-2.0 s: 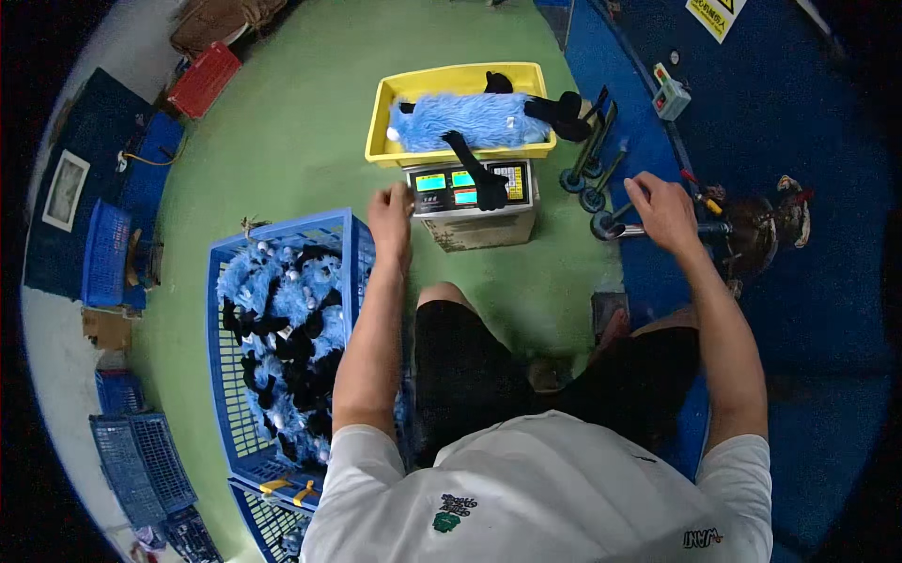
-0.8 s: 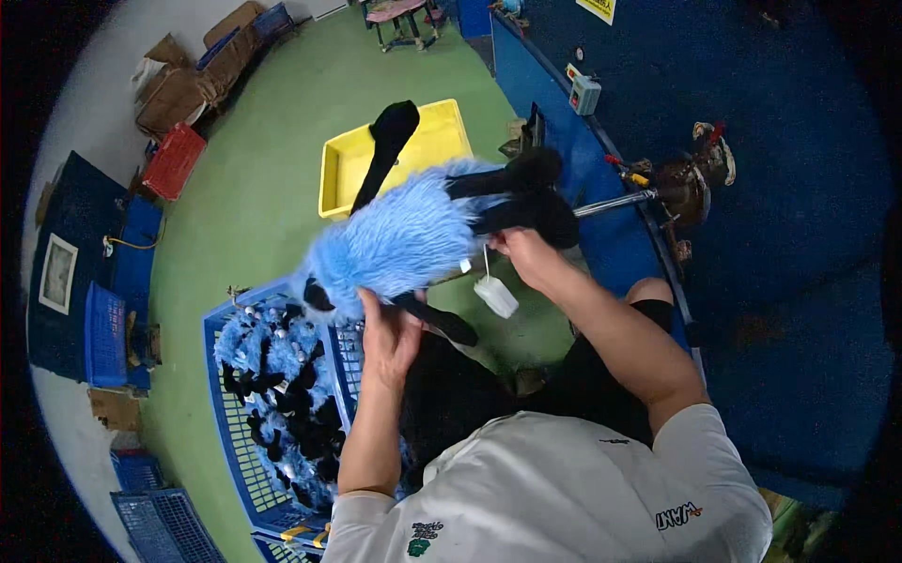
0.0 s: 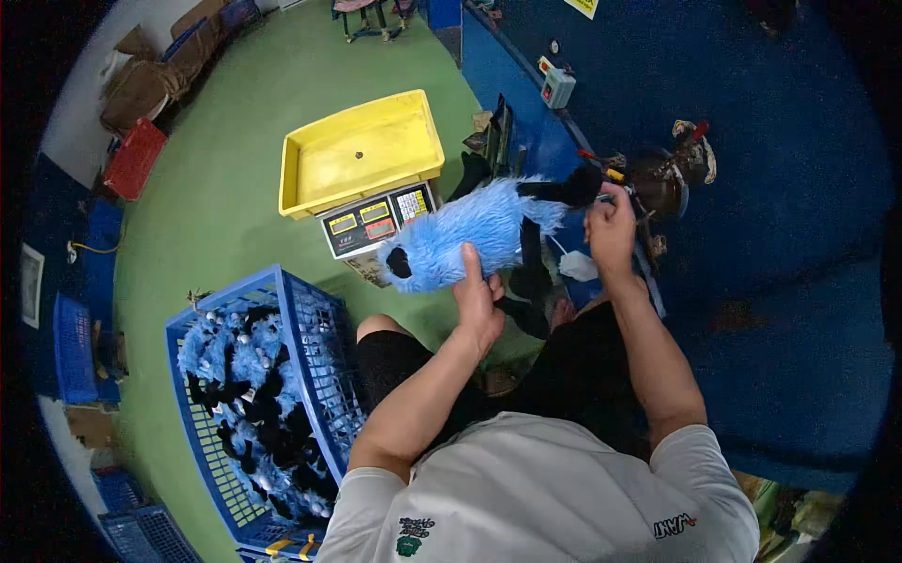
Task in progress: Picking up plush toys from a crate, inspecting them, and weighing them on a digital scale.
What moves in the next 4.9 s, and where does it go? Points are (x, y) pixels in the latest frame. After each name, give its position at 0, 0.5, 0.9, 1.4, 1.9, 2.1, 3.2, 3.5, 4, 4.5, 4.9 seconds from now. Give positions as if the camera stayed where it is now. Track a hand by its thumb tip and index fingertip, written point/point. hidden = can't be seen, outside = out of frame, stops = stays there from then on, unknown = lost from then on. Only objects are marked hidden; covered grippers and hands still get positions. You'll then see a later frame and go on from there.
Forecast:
blue furry plush toy with black limbs: (472, 235) (421, 260) (419, 275) (516, 227) (542, 213) (542, 213) (488, 226) (436, 235) (295, 126) (360, 160) (360, 160)
left hand: (456, 253)/(477, 258) (401, 277)/(433, 280) (390, 297)/(428, 304) (507, 242)/(521, 256) (563, 230)/(566, 239) (572, 232)/(574, 258) (515, 245)/(518, 262) (467, 260)/(469, 273) (310, 154)/(320, 165) (355, 218)/(369, 230) (305, 257)/(313, 262)
right hand: (586, 209)/(592, 191) (495, 245)/(507, 226) (474, 253)/(473, 252) (624, 197)/(627, 183) (567, 169)/(577, 178) (570, 166)/(581, 175) (513, 175)/(529, 185) (485, 187)/(497, 188) (526, 172)/(542, 184) stops

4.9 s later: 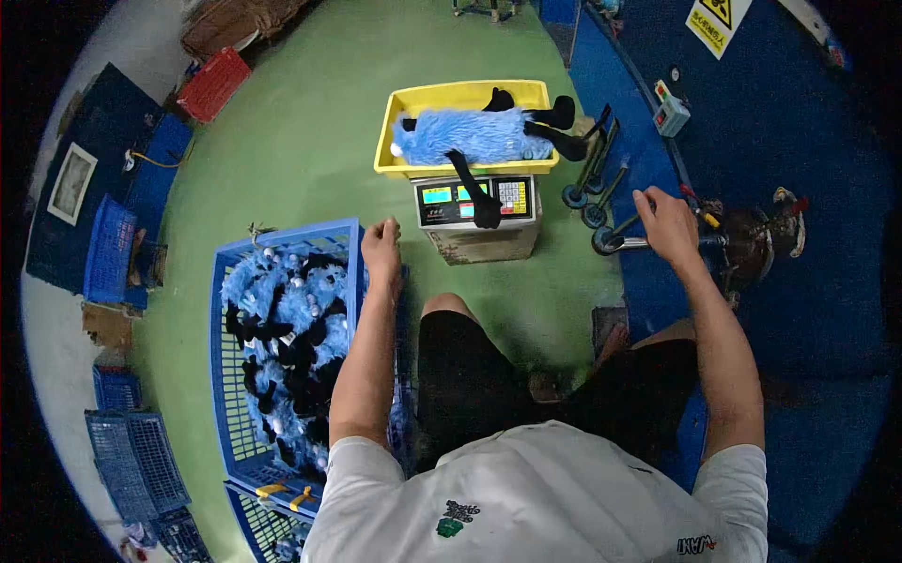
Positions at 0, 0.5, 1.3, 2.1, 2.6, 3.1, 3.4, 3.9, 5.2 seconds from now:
blue furry plush toy with black limbs: (469, 137) (472, 136) (499, 242) (391, 273) (258, 545) outside outside outside hidden
blue furry plush toy with black limbs: hidden hidden hidden hidden hidden hidden (366, 402) (354, 411) (510, 277)
left hand: (392, 217)/(398, 224) (462, 165)/(452, 176) (468, 267)/(443, 224) (412, 292)/(396, 276) (249, 520)/(265, 518) (344, 414)/(338, 416) (367, 406)/(352, 404) (360, 398)/(360, 403) (505, 275)/(513, 267)
right hand: (638, 199)/(649, 211) (639, 197)/(650, 208) (500, 246)/(503, 172) (457, 280)/(449, 220) (640, 196)/(638, 188) (656, 189)/(656, 194) (663, 187)/(662, 190) (678, 180)/(677, 171) (547, 311)/(542, 298)

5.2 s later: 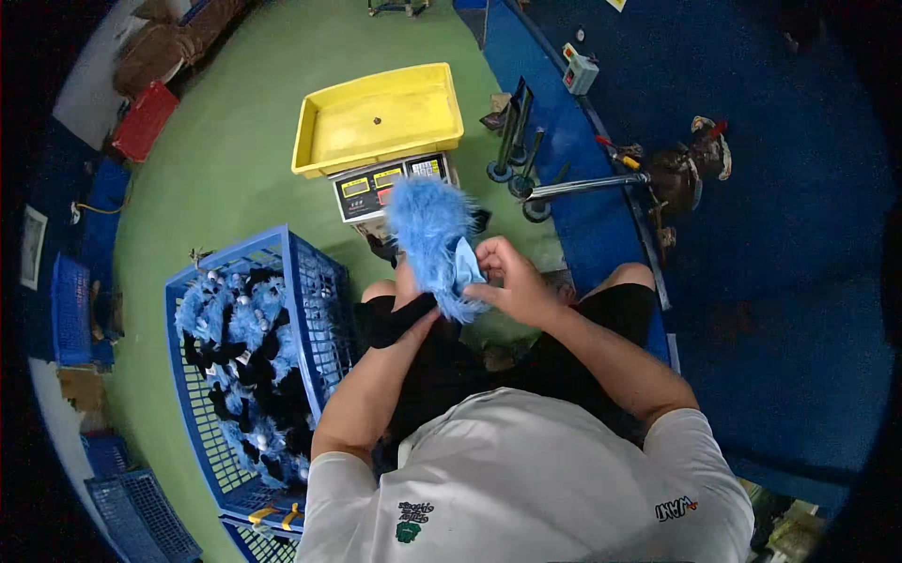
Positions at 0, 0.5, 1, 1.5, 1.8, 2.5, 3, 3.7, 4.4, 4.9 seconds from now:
blue furry plush toy with black limbs: (434, 246) (521, 201) (531, 191) (546, 183) (597, 189) (620, 186) (595, 194) (597, 196) (610, 198) (616, 197)
left hand: (430, 247)/(438, 238) (467, 234)/(473, 226) (511, 206)/(509, 193) (512, 226)/(514, 196) (510, 221)/(512, 195) (532, 189)/(534, 193) (511, 206)/(509, 202) (499, 215)/(502, 212) (530, 213)/(534, 213) (537, 196)/(536, 196)
right hand: (474, 272)/(468, 261) (603, 194)/(593, 188) (521, 198)/(527, 178) (511, 187)/(519, 175) (573, 198)/(577, 182) (593, 193)/(592, 179) (565, 201)/(563, 186) (570, 198)/(567, 182) (585, 202)/(581, 182) (590, 197)/(590, 182)

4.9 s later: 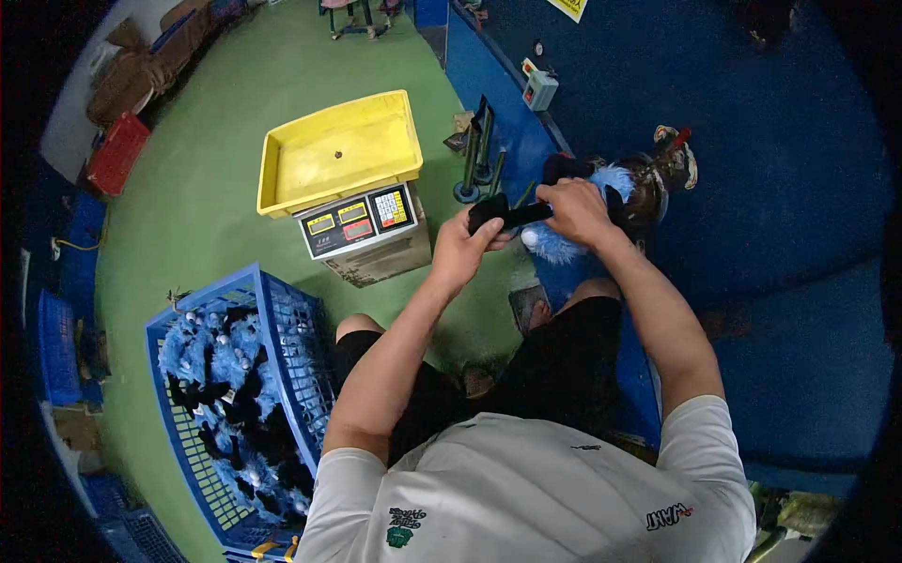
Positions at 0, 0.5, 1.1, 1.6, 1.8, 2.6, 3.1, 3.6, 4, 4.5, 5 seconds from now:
blue furry plush toy with black limbs: (575, 214) (560, 216) (505, 217) (519, 222) (520, 225) (579, 218) (565, 223) (527, 235) (498, 223) (521, 220) (519, 212)
left hand: (493, 223)/(493, 223) (460, 230)/(462, 229) (412, 313)/(428, 298) (476, 251)/(465, 230) (486, 274)/(474, 257) (475, 231)/(490, 235) (466, 223)/(471, 227) (413, 251)/(422, 249) (447, 245)/(440, 226) (462, 222)/(463, 217) (456, 197)/(456, 192)
right hand: (549, 216)/(547, 200) (526, 223)/(525, 207) (460, 245)/(460, 226) (525, 242)/(517, 219) (491, 209)/(493, 199) (551, 208)/(547, 198) (526, 221)/(529, 203) (480, 238)/(490, 218) (477, 173)/(502, 184) (516, 214)/(514, 201) (509, 208)/(513, 206)

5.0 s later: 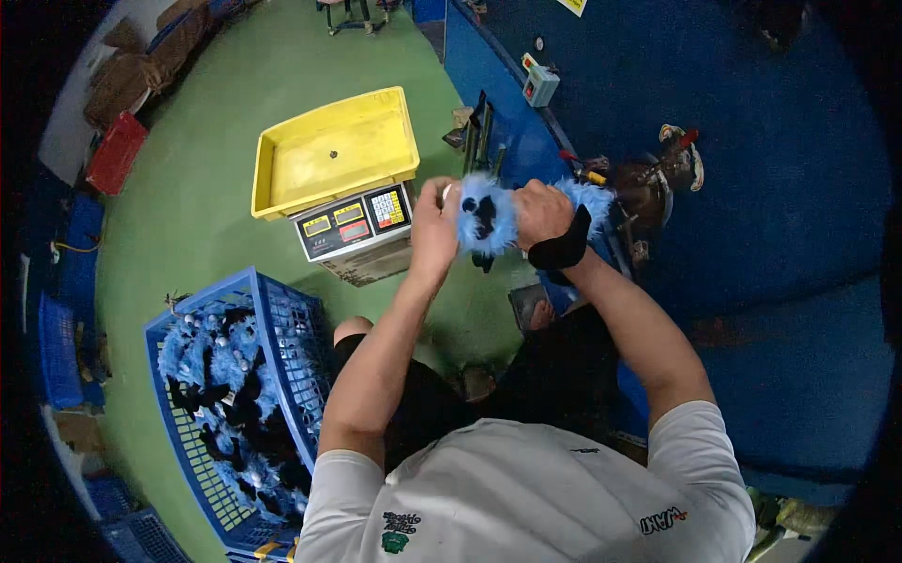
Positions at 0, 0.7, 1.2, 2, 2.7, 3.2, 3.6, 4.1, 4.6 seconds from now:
blue furry plush toy with black limbs: (521, 214) (518, 231) (506, 230) (504, 217) (534, 217) (487, 236) (507, 229) (519, 224) (532, 213)
left hand: (456, 199)/(457, 193) (463, 239)/(460, 226) (450, 231)/(451, 218) (458, 214)/(435, 189) (493, 235)/(470, 210) (446, 253)/(431, 233) (479, 246)/(455, 224) (468, 252)/(451, 235) (493, 236)/(472, 217)
right hand: (512, 210)/(515, 208) (507, 214)/(513, 212) (501, 214)/(507, 211) (493, 213)/(503, 209) (537, 180)/(551, 188) (488, 188)/(504, 193) (523, 179)/(537, 188) (524, 181)/(538, 186) (549, 170)/(561, 177)

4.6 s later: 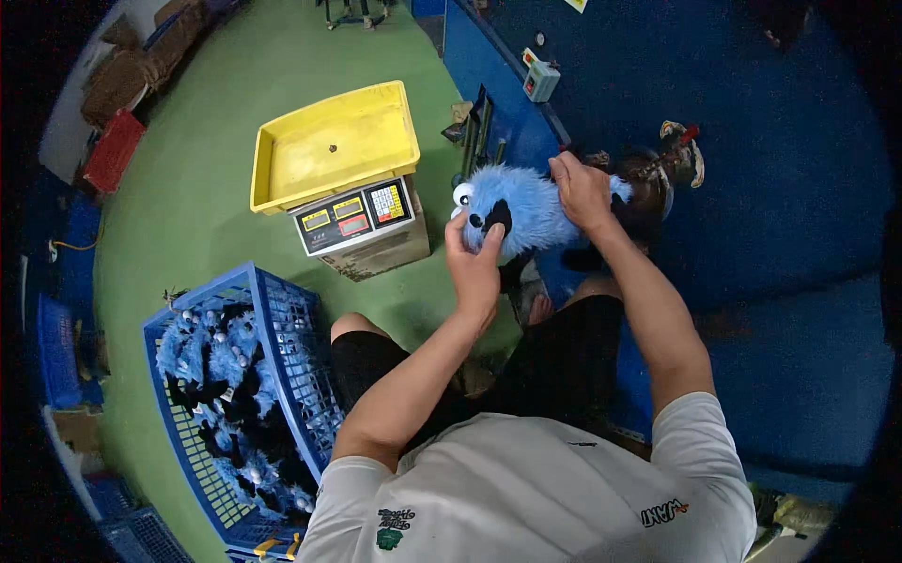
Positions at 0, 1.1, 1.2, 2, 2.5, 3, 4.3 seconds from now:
blue furry plush toy with black limbs: (533, 208) (535, 216) (515, 220) (537, 214) (500, 219) (469, 224) (442, 221)
left hand: (493, 232)/(472, 212) (491, 244)/(473, 218) (484, 241)/(467, 216) (488, 241)/(475, 230) (442, 244)/(422, 231) (472, 241)/(473, 235) (451, 241)/(445, 235)
right hand: (549, 166)/(561, 173) (547, 167)/(555, 171) (542, 165)/(550, 170) (548, 164)/(559, 170) (504, 170)/(520, 178) (476, 178)/(494, 184) (492, 193)/(508, 202)

